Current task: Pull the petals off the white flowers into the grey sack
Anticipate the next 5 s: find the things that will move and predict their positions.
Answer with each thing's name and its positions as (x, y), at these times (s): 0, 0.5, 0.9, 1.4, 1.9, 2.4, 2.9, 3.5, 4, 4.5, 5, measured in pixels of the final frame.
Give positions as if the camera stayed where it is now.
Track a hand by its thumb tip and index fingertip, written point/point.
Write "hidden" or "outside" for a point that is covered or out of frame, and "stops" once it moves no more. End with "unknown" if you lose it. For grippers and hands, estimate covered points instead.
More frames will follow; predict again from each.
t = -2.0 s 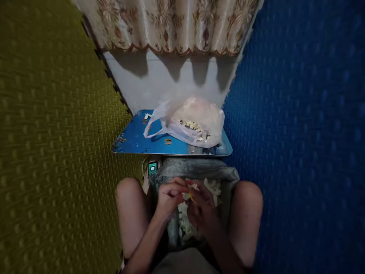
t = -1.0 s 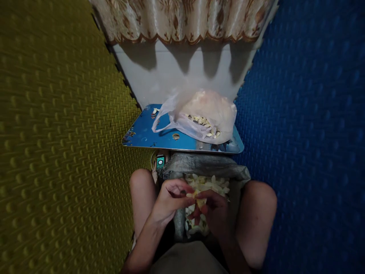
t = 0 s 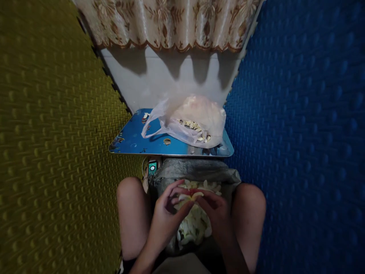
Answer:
white flower with yellow centre: (192, 197) (194, 196) (198, 200) (216, 189) (212, 203) (208, 200) (200, 201) (199, 208) (207, 211) (206, 206) (202, 206)
left hand: (193, 201)/(187, 181) (197, 201)/(196, 193) (200, 208)/(200, 197) (170, 193)/(172, 194) (195, 199)/(196, 188) (202, 202)/(202, 199) (200, 205)/(195, 201) (200, 209)/(195, 207) (207, 213)/(204, 210) (203, 213)/(205, 200) (195, 207)/(197, 198)
right hand: (197, 196)/(194, 193) (198, 196)/(208, 191) (196, 199)/(208, 193) (211, 189)/(214, 188) (212, 200)/(225, 200) (212, 196)/(220, 194) (203, 201)/(209, 203) (197, 218)/(200, 203) (207, 210)/(210, 208) (204, 210)/(210, 201) (209, 206)/(214, 196)

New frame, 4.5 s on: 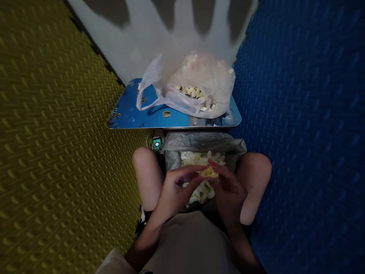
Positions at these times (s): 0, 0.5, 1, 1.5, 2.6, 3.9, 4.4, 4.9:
white flower with yellow centre: (209, 173) (204, 173) (208, 177) (216, 171) (200, 174) (200, 174) (215, 169) (196, 173)
left hand: (205, 179)/(208, 167) (197, 174)/(200, 166) (207, 182)/(209, 176) (180, 174)/(176, 177) (199, 178)/(199, 170) (197, 181)/(198, 178) (186, 173)/(182, 169) (195, 177)/(189, 160)
right hand: (207, 176)/(213, 168) (212, 173)/(218, 164) (207, 179)/(223, 173) (213, 169)/(222, 165) (200, 177)/(203, 177) (203, 174)/(218, 173) (217, 166)/(221, 166) (196, 180)/(193, 171)

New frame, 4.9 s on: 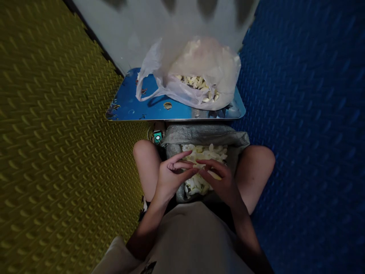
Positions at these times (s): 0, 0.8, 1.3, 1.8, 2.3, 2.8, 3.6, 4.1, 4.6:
white flower with yellow centre: (198, 165) (218, 158) (213, 165) (199, 169) (199, 168) (210, 166) (215, 166) (231, 167) (213, 165)
left hand: (198, 169)/(192, 152) (185, 157)/(186, 155) (194, 165)/(190, 157) (202, 175)/(196, 164) (197, 170)/(193, 163) (206, 173)/(208, 165) (209, 169)/(209, 157) (208, 170)/(189, 142) (209, 171)/(196, 144)
right hand: (199, 172)/(196, 163) (217, 160)/(222, 154) (216, 163)/(214, 164) (201, 174)/(199, 171) (203, 167)/(208, 159) (205, 167)/(208, 161) (222, 164)/(228, 162) (227, 166)/(232, 166) (217, 167)/(214, 164)

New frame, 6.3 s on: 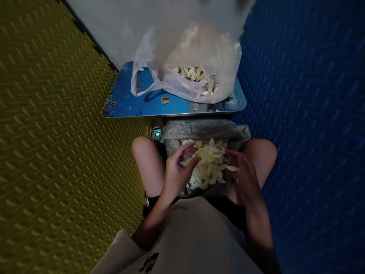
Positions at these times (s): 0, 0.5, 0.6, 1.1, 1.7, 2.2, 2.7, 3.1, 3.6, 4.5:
white flower with yellow centre: (229, 167) (217, 159) (218, 158) (208, 162) (217, 164) (222, 156) (232, 160) (227, 162) (224, 165) (230, 153)
left hand: (201, 156)/(197, 144) (220, 169)/(216, 163) (220, 172)/(215, 161) (206, 163)/(205, 160) (217, 168)/(216, 164) (203, 163)/(198, 147) (186, 150)/(184, 145) (210, 164)/(204, 144) (220, 165)/(219, 166) (194, 153)/(198, 152)
right hand: (236, 153)/(226, 151) (219, 161)/(221, 152) (219, 162)/(222, 149) (214, 162)/(218, 157) (215, 164)/(224, 159) (227, 156)/(222, 150) (239, 156)/(234, 158) (227, 161)/(236, 156) (222, 162)/(227, 161) (235, 153)/(229, 152)

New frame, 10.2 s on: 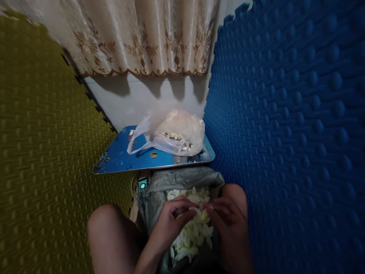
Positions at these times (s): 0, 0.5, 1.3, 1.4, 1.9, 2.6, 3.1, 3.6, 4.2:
white flower with yellow centre: (201, 212) (192, 213) hidden hidden hidden hidden hidden hidden hidden
white flower: hidden hidden hidden hidden hidden (168, 125) (175, 119) (173, 123) (159, 128)
left hand: (198, 209)/(201, 210) (195, 214)/(192, 218) (174, 209)/(175, 207) (182, 217)/(181, 203) (185, 126)/(183, 122) (164, 121)/(167, 120) (172, 116)/(176, 119) (174, 124)/(174, 125) (165, 127)/(162, 129)
right hand: (207, 207)/(215, 204) (210, 209)/(218, 203) (206, 206)/(204, 197) (203, 207)/(197, 197) unknown

